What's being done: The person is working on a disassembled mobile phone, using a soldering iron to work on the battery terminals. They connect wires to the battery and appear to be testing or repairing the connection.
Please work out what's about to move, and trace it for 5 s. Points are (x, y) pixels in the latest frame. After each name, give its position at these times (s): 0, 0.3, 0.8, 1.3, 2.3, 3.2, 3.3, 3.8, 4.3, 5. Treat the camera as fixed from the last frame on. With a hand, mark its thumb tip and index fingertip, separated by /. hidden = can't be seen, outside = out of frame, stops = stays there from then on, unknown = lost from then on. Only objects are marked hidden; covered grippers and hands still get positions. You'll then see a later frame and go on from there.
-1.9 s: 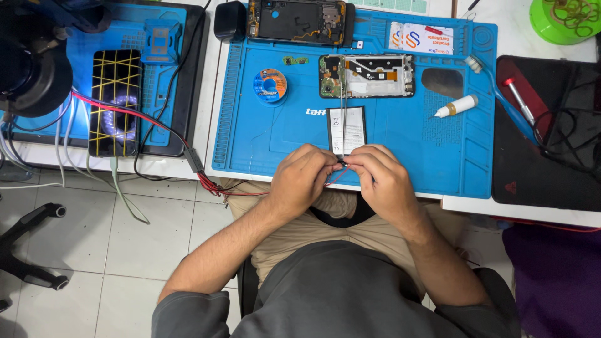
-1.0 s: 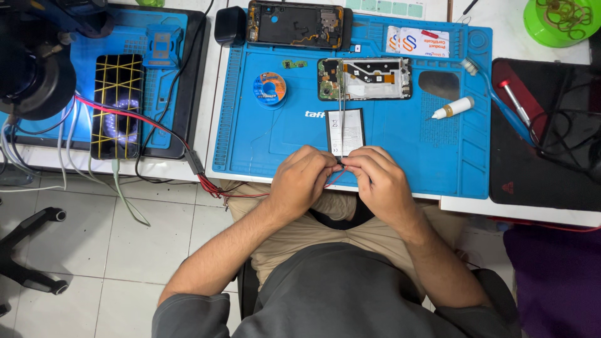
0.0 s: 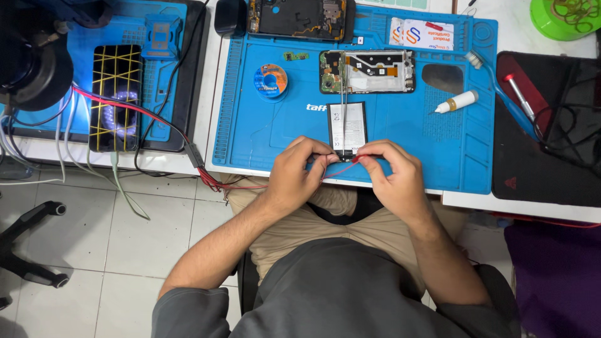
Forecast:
red alligator clip lead: (355, 160) (352, 160) (348, 161) (348, 160) (346, 159) (362, 176) (357, 169) (348, 161) stops
black alligator clip lead: (338, 156) (341, 158) (342, 158) (342, 156) (341, 156) (326, 174) (330, 174) (331, 159) (331, 157) (333, 164)
left hand: (328, 157)/(327, 154) (332, 160)/(329, 157) (333, 162)/(332, 159) (336, 162)/(333, 160) (336, 165)/(335, 161) (322, 184)/(317, 183) (326, 184)/(320, 184) (331, 170)/(323, 174) (331, 167)/(325, 169) (329, 181)/(331, 175)
right hand: (362, 157)/(363, 152) (356, 158)/(356, 150) (355, 159)/(353, 154) (355, 159)/(352, 155) (352, 161)/(352, 157) (364, 183)/(371, 182) (358, 178)/(366, 175) (351, 168)/(358, 164) (350, 167)/(357, 161) (349, 169)/(353, 162)

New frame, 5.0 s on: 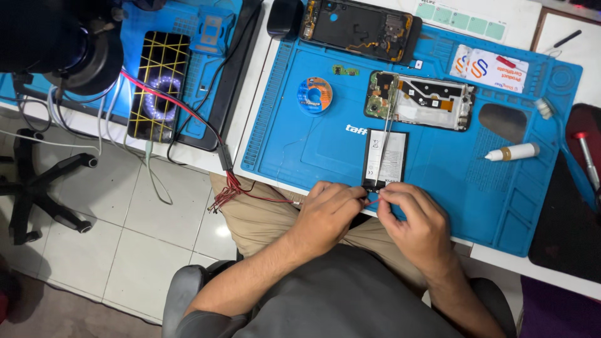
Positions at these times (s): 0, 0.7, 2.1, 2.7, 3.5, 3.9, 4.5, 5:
left hand: (357, 209)/(360, 204) (358, 210)/(362, 204) (359, 189)/(363, 185) (362, 193)/(367, 185) (362, 197)/(371, 186) (361, 196)/(370, 186) (362, 199)/(370, 188) (359, 201)/(371, 186)
right hand: (382, 199)/(387, 195) (375, 199)/(380, 194) (394, 193)/(396, 194) (393, 194)/(391, 193) (392, 196)/(388, 194) (395, 199)/(388, 194) stops

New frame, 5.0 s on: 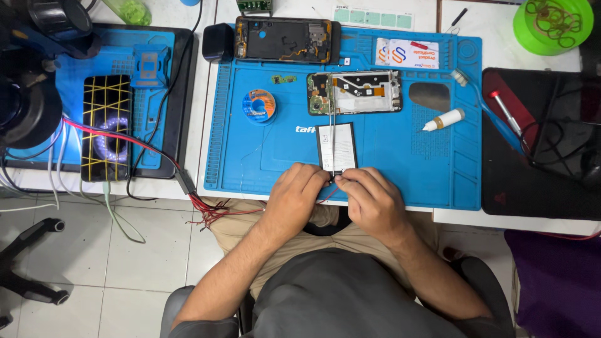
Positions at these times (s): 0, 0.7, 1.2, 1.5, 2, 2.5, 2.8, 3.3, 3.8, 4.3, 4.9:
red alligator clip lead: (336, 179) (359, 181) (350, 181) (350, 180) (347, 188) (375, 179) (373, 169) (354, 175) (357, 172) (370, 227) (295, 249)
black alligator clip lead: (331, 177) (301, 167) (306, 176) (296, 175) (311, 169) hidden hidden hidden hidden hidden hidden
left hand: (319, 192)/(326, 175) (300, 177)/(299, 169) (303, 182)/(302, 169) (298, 181)/(295, 172) (308, 181)/(308, 175) (296, 163)/(310, 150) (304, 151)/(314, 131) (324, 162)/(328, 138) (330, 155)/(332, 136) (280, 175)/(278, 177) (166, 195)/(170, 206)
right hand: (350, 183)/(341, 178) (359, 180)/(361, 174) (351, 182)/(354, 178) (353, 182)/(356, 180) (347, 192)/(353, 189) (371, 180)/(368, 173) (371, 166)/(362, 155) (353, 175)/(360, 148) (357, 172)/(363, 144) (365, 210)/(358, 202) (299, 236)/(285, 233)

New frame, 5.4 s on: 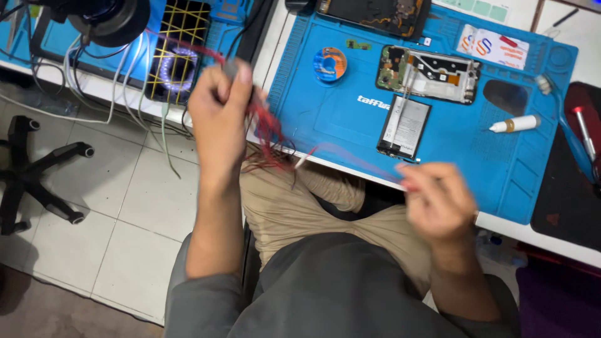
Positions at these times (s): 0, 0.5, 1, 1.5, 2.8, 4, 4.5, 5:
red alligator clip lead: (409, 185) (471, 126) (438, 135) (413, 153) (409, 154) stops
black alligator clip lead: hidden hidden (389, 130) (390, 142) (393, 144) (398, 145) stops
red and black power cable bundle: (263, 120) (296, 99) (307, 89) stops
left hand: (246, 74)/(230, 98) (291, 132)/(285, 135) (373, 126)/(382, 122) (385, 137)/(380, 133) (391, 145)/(392, 137) stops
right hand: (415, 176)/(403, 166) (472, 126)/(473, 120) (434, 137)/(429, 129) (421, 147)/(417, 140) (414, 157)/(411, 149) stops

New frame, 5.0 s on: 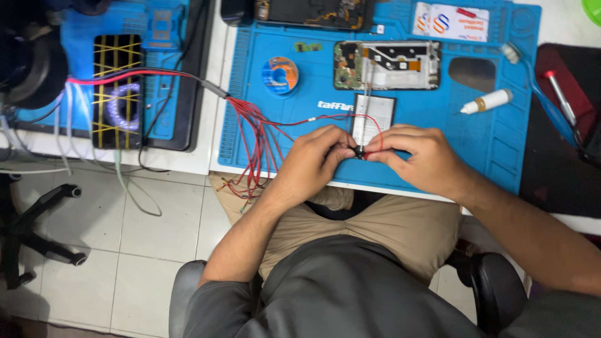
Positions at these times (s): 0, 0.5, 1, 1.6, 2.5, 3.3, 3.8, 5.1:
red alligator clip lead: (368, 155) (366, 155) (380, 139) (369, 153) (369, 154) (368, 154) (398, 123) (373, 153)
black alligator clip lead: (358, 151) (356, 152) (343, 138) (358, 149) (359, 149) (359, 150) (332, 120) (358, 150)
left hand: (351, 152)/(347, 145) (352, 153)/(345, 147) (344, 141)/(342, 133) (354, 153)/(350, 143) (355, 153)/(350, 146) (356, 155)/(352, 146) (331, 119)/(331, 113) (353, 153)/(350, 144)
right hand: (373, 157)/(373, 147) (371, 159)/(370, 149) (385, 140)/(379, 133) (378, 152)/(374, 144) (375, 156)/(373, 147) (374, 156)/(373, 147) (403, 116)/(394, 114) (379, 154)/(380, 146)

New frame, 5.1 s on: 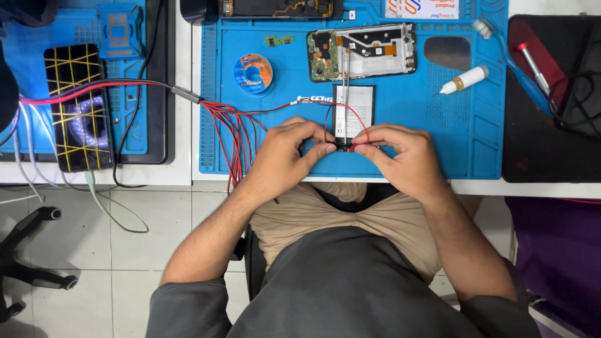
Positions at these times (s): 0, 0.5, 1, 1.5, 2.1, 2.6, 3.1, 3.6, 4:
red alligator clip lead: (354, 147) (353, 149) (357, 131) (344, 135) (339, 137) (336, 142) (381, 140) (378, 145) (368, 148)
black alligator clip lead: (338, 146) (339, 146) (328, 141) (316, 141) (317, 146) (317, 148) (307, 127) (320, 136) (330, 148)
left hand: (333, 149)/(329, 140) (334, 151)/(330, 142) (319, 136)/(325, 126) (334, 144)/(331, 135) (334, 148)/(329, 139) (334, 153)/(333, 140) (320, 135)/(311, 102) (325, 144)/(320, 136) (330, 145)/(324, 144)
right hand: (359, 147)/(360, 140) (361, 147)/(361, 140) (368, 129)/(367, 123) (363, 128)/(373, 104) (363, 129)/(377, 103) (355, 130)/(370, 113) (381, 136)/(395, 114) (380, 143)/(394, 119) (372, 152)/(373, 140)

